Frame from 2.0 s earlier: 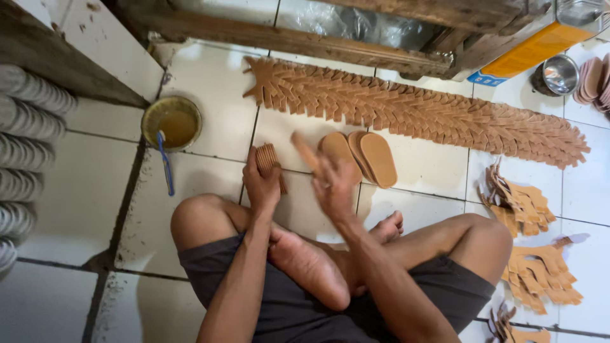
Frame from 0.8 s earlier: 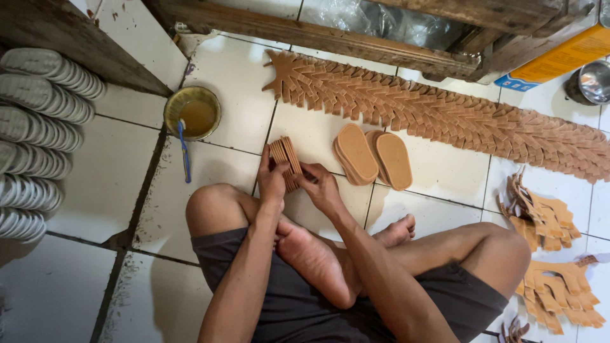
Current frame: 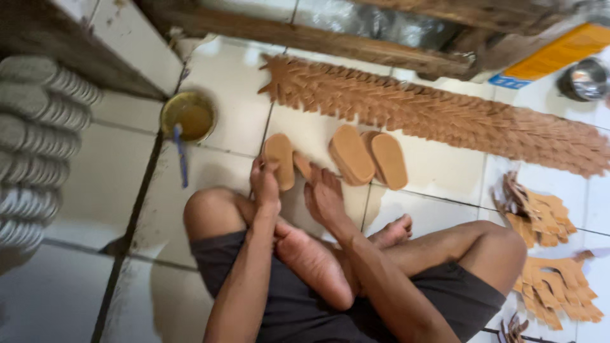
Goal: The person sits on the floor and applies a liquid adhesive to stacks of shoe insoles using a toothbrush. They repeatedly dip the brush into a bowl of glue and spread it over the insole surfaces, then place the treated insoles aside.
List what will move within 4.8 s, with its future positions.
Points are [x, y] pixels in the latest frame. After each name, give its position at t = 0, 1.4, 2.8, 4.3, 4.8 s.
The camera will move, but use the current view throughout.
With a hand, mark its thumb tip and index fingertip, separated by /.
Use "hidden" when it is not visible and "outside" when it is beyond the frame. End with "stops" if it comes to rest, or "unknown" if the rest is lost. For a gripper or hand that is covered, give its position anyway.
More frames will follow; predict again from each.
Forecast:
stack of tan insoles: [352, 155] [398, 176] [350, 207] [334, 145] [300, 122]
stack of tan insoles: [387, 160] [456, 189] [452, 171] [375, 130] [325, 110]
left hand: [275, 161]/[270, 149] [420, 176]/[387, 173] [377, 226]/[371, 177] [343, 136]/[334, 115] [287, 96]/[290, 75]
right hand: [309, 187]/[314, 165] [468, 191]/[454, 171] [446, 182]/[462, 145] [375, 124]/[373, 123] [320, 103]/[325, 105]

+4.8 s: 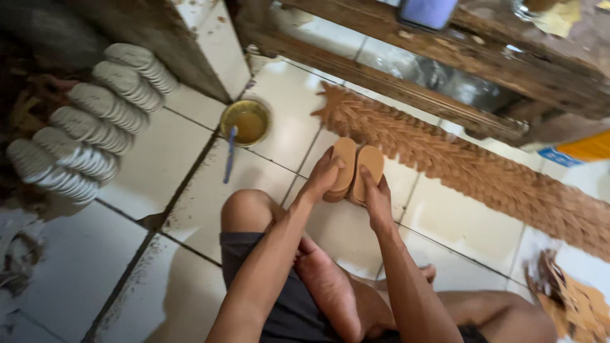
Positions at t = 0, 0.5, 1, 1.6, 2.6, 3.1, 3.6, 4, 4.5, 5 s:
blue toothbrush: [230, 155] [230, 155] [230, 155] [234, 131] [391, 228] [397, 209] [398, 209] [397, 208] [396, 207] [357, 210]
metal glue bowl: [245, 123] [245, 123] [245, 123] [211, 98] [357, 194] [338, 181] stops
stack of tan insoles: [340, 169] [252, 137] stops
stack of tan insoles: [368, 173] [297, 150] stops
small bunch of tan insoles: hidden hidden hidden hidden hidden hidden hidden [272, 121] [244, 103] [308, 229]
left hand: [343, 160]/[347, 142] [201, 112]/[198, 104] [159, 94]/[168, 90] [180, 103]/[183, 102] [335, 202]/[338, 202] [262, 182]/[269, 181] [232, 138]/[235, 138] [274, 145]/[264, 120] [250, 123]/[230, 110] [300, 253]/[297, 211]
right hand: [366, 169]/[367, 167] [338, 156]/[354, 147] [166, 124]/[160, 113] [200, 114]/[199, 111] [392, 238]/[384, 232] [389, 219]/[381, 214] [385, 212]/[378, 209] [383, 210]/[377, 206] [383, 214]/[378, 210] [326, 222]/[334, 206]

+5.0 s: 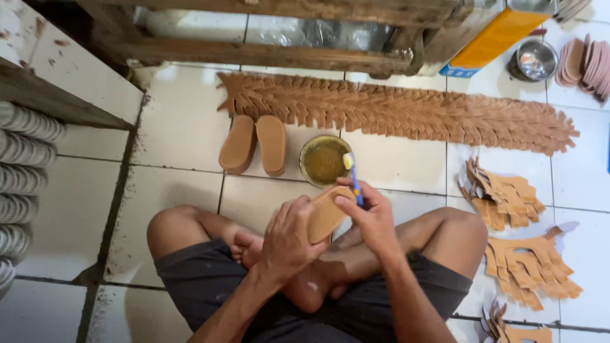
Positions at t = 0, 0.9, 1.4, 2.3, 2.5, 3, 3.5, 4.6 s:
blue toothbrush: [355, 179] [347, 208] [330, 207] [333, 205] [353, 182] [364, 182] [348, 188] [324, 162]
stack of tan insoles: [237, 144] [237, 144] [237, 144] [237, 144] [237, 144] [226, 136] [220, 145] [220, 145]
small bunch of tan insoles: [326, 215] [329, 267] [314, 248] [303, 254] [316, 229] [329, 226] [314, 237] [220, 231]
left hand: [328, 242]/[311, 201] [337, 288]/[344, 249] [318, 268]/[328, 233] [294, 287]/[312, 275] [230, 159]/[223, 152] [218, 146]/[201, 125] [286, 236]/[299, 224] [221, 253]/[248, 204]
right hand: [340, 202]/[342, 183] [342, 237]/[326, 218] [319, 235]/[316, 210] [320, 235]/[311, 209] [330, 215]/[325, 190] [344, 211]/[339, 190] [331, 222]/[325, 198] [327, 166]/[328, 166]

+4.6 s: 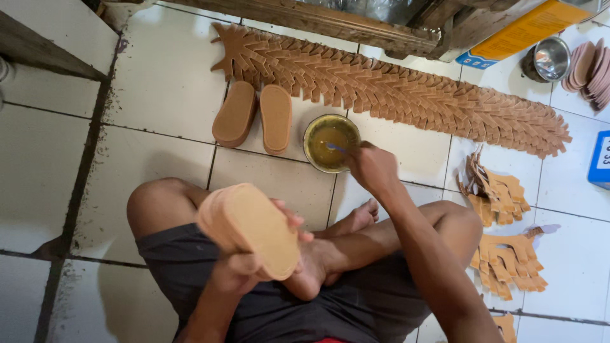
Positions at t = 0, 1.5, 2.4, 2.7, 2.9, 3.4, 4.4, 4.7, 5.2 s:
blue toothbrush: [345, 152] [356, 331] [328, 338] [366, 282] [340, 328] outside [356, 336] [356, 331] [343, 302]
small bunch of tan insoles: [251, 231] [324, 286] [298, 341] outside [302, 324] outside [320, 294] [306, 285] [309, 285]
left hand: [256, 259]/[279, 201] [314, 323]/[352, 252] [344, 324]/[307, 306] outside/[306, 336] [350, 309]/[318, 298] outside [297, 307]/[353, 280] [282, 294]/[340, 264] [287, 293]/[349, 246]
right hand: [348, 157]/[348, 156] [383, 325]/[378, 314] [360, 334]/[361, 316] [384, 303]/[390, 286] [362, 331]/[364, 322] [373, 337]/[369, 325] [384, 336]/[380, 322] [387, 329]/[377, 313] [373, 309]/[370, 296]

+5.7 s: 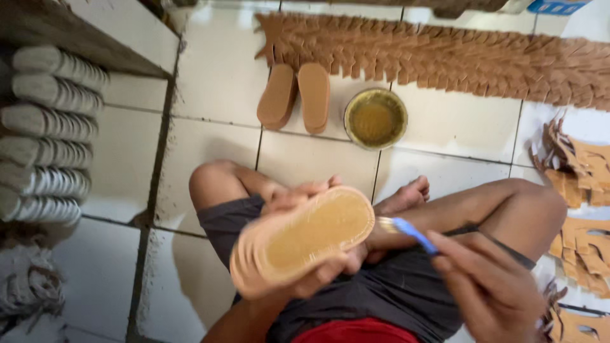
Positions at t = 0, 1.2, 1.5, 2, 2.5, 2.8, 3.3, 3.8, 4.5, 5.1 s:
blue toothbrush: [415, 235] [375, 121] [358, 120] [352, 116] [374, 116] [525, 112] [378, 227] [391, 258] [378, 249] [374, 272]
small bunch of tan insoles: [301, 240] [111, 121] [95, 113] [99, 107] [176, 141] [211, 148] [327, 246] [333, 283] [309, 289] [314, 275]
left hand: [342, 279]/[331, 210] [101, 107]/[109, 101] [90, 100]/[97, 97] [101, 95]/[106, 98] [181, 152]/[203, 111] [210, 166]/[245, 121] [311, 272]/[376, 200] [317, 325]/[373, 268] [359, 287]/[314, 262] [363, 289]/[339, 240]
right hand: [443, 262]/[442, 237] [265, 166]/[259, 176] [260, 169]/[258, 180] [363, 129]/[362, 124] [385, 130]/[385, 125] [535, 132]/[537, 121] [409, 234]/[403, 215] [418, 265]/[417, 247] [404, 264]/[405, 245] [393, 283]/[391, 270]

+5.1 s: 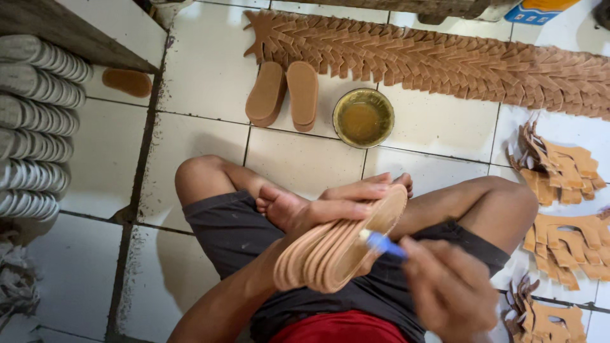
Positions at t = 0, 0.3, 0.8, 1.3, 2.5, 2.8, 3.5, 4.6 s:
blue toothbrush: [389, 247] [373, 271] [369, 288] [432, 254] [345, 265] [380, 245] [322, 236] [288, 183]
small bunch of tan insoles: [338, 243] [345, 272] [339, 233] [320, 218] [319, 235] [296, 226] [298, 222] [150, 173]
left hand: [383, 256]/[364, 208] [333, 325]/[381, 258] [331, 273]/[370, 233] [348, 271]/[374, 210] [364, 231]/[318, 201] [307, 269]/[330, 215] [286, 241]/[332, 214] [184, 184]/[149, 137]
right hand: [406, 257]/[407, 243] [405, 265]/[403, 250] [396, 284]/[390, 265] [451, 267]/[451, 244] [370, 281]/[366, 259] [400, 261]/[394, 239] [353, 246]/[342, 225] [311, 202]/[303, 184]

